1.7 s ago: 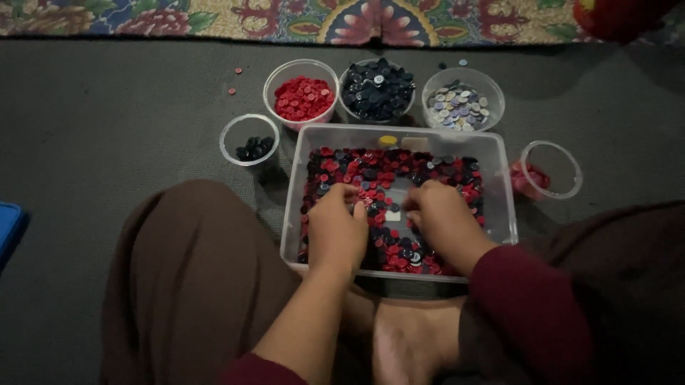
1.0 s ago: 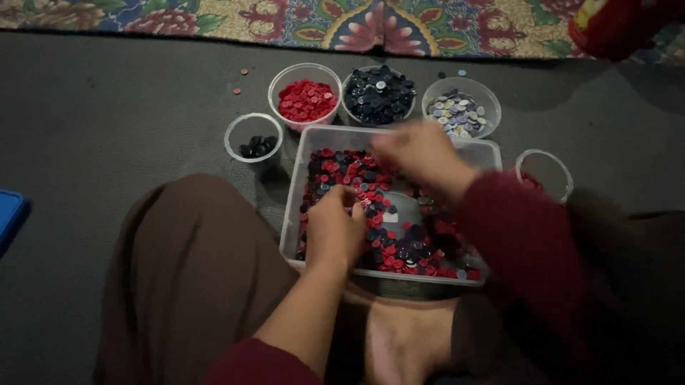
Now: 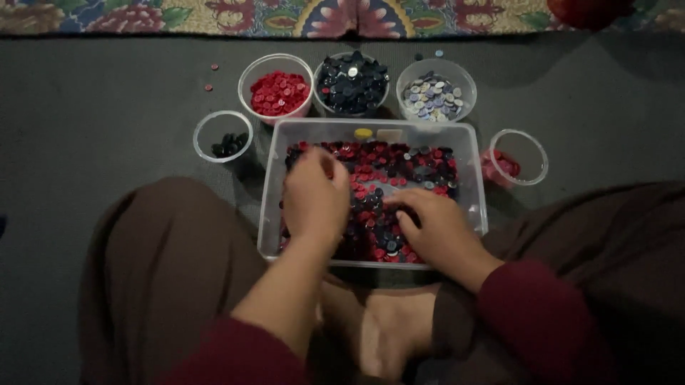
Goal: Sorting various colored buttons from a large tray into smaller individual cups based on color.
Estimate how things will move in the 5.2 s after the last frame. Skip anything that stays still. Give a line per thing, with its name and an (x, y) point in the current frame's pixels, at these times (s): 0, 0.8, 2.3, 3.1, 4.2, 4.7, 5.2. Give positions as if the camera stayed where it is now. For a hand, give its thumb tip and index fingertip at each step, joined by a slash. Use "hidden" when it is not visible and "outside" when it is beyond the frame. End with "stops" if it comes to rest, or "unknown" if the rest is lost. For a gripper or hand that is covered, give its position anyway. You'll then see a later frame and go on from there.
left hand: (332, 168)/(333, 170) (318, 93)/(316, 98) (348, 192)/(341, 179) (322, 177)/(323, 167) (325, 170)/(324, 171) (295, 92)/(270, 79) (334, 187)/(328, 176)
right hand: (400, 217)/(388, 208) (404, 212)/(392, 201) (388, 200)/(382, 187) (400, 208)/(391, 199) (367, 186)/(360, 175) (352, 195)/(346, 180) (399, 214)/(398, 204)

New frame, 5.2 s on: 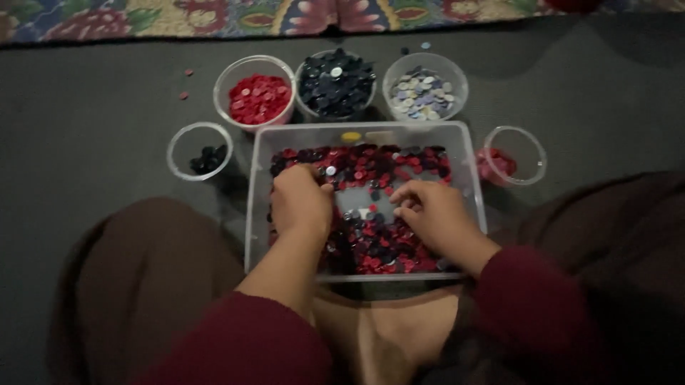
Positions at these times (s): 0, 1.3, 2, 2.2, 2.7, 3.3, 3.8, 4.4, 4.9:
handful of red and dark buttons: hidden hidden (371, 229) (372, 207) hidden hidden hidden hidden hidden
left hand: (328, 191)/(321, 180) (319, 201)/(303, 182) (365, 252)/(325, 230) (385, 228)/(349, 224) (340, 210)/(316, 193) (361, 188)/(356, 173) (354, 213)/(346, 210) (372, 205)/(367, 197) (348, 192)/(345, 193)
right hand: (398, 216)/(395, 205) (311, 100)/(316, 83) (392, 262)/(411, 238) (380, 226)/(389, 230) (403, 212)/(407, 187) (388, 197)/(380, 171) (415, 217)/(407, 194) (404, 227)/(399, 208) (407, 213)/(406, 198)

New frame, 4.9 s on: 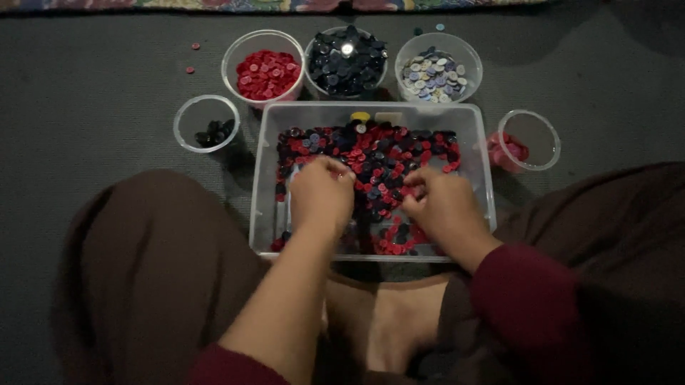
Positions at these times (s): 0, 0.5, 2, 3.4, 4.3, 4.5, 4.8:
red button: hidden hidden hidden (393, 220) (377, 185) (318, 115) hidden
left hand: (349, 179)/(346, 180) (303, 119)/(285, 113) (347, 191)/(347, 188) (348, 209)/(347, 198) (354, 198)/(356, 200) stops
right hand: (408, 203)/(408, 187) (404, 195)/(401, 182) (399, 195)/(396, 189) (395, 228)/(395, 221) (383, 187)/(380, 168) (312, 109)/(310, 93) (325, 104)/(322, 82)

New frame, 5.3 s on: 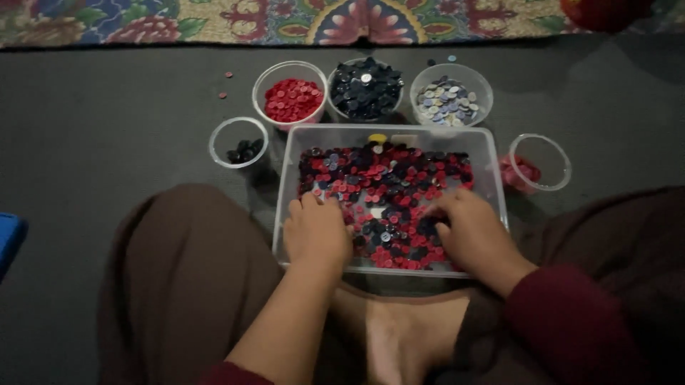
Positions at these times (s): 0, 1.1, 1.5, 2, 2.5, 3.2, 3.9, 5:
red button: hidden hidden (362, 175) (345, 188) hidden hidden hidden hidden
left hand: (350, 233)/(331, 210) (372, 176)/(362, 171) (365, 182)/(359, 178) (344, 202)/(335, 196) (327, 157)/(329, 156) (345, 185)/(338, 181) (369, 202)/(358, 212) (360, 192)/(355, 189)
right hand: (437, 230)/(431, 217) (422, 223)/(419, 212) (421, 223)/(416, 211) (382, 189)/(379, 175) (388, 195)/(384, 190) (345, 84)/(340, 70) (421, 240)/(410, 249) (402, 204)/(400, 188)

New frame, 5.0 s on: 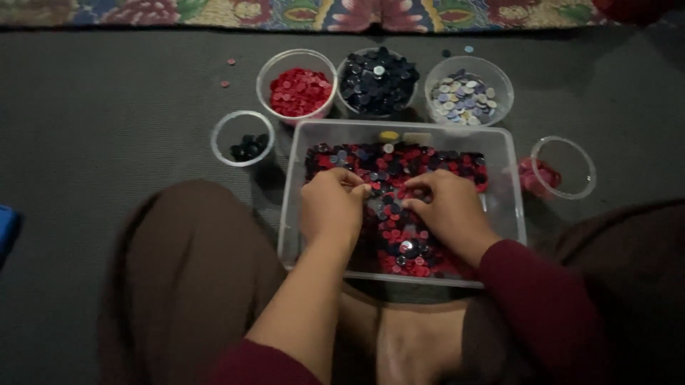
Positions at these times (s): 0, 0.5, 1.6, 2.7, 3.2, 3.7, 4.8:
red button: hidden hidden hidden (408, 195) (346, 121) hidden hidden
left hand: (366, 194)/(361, 190) (371, 154)/(366, 151) (396, 198)/(387, 186) (374, 221)/(365, 209) (380, 227)/(375, 212) (388, 234)/(394, 206) (386, 220)/(380, 220)
right hand: (409, 206)/(408, 189) (413, 203)/(419, 183) (417, 199)/(413, 184) (412, 200)/(413, 195) (346, 122)/(345, 124) (415, 204)/(405, 202) (433, 204)/(431, 196)

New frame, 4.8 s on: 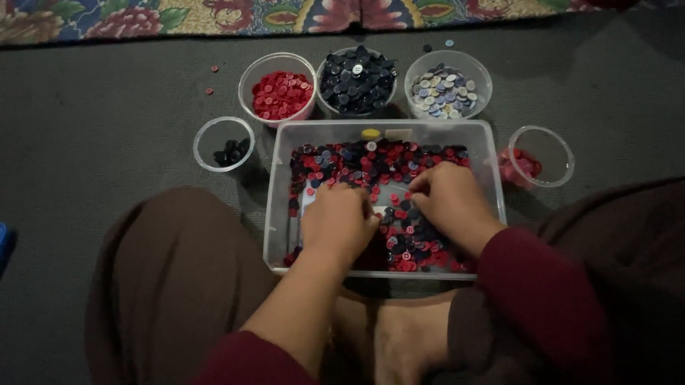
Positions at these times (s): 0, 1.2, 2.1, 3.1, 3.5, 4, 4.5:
left hand: (369, 217)/(363, 218) (344, 213)/(350, 208) (361, 208)/(371, 208) (360, 210)/(360, 209) (278, 92)/(259, 100) (323, 190)/(317, 191) (308, 98)/(287, 87)
right hand: (416, 199)/(413, 190) (400, 191)/(397, 176) (400, 213)/(396, 202) (399, 187)/(401, 187) (369, 195)/(370, 194) (395, 160)/(386, 147) (401, 200)/(393, 187)

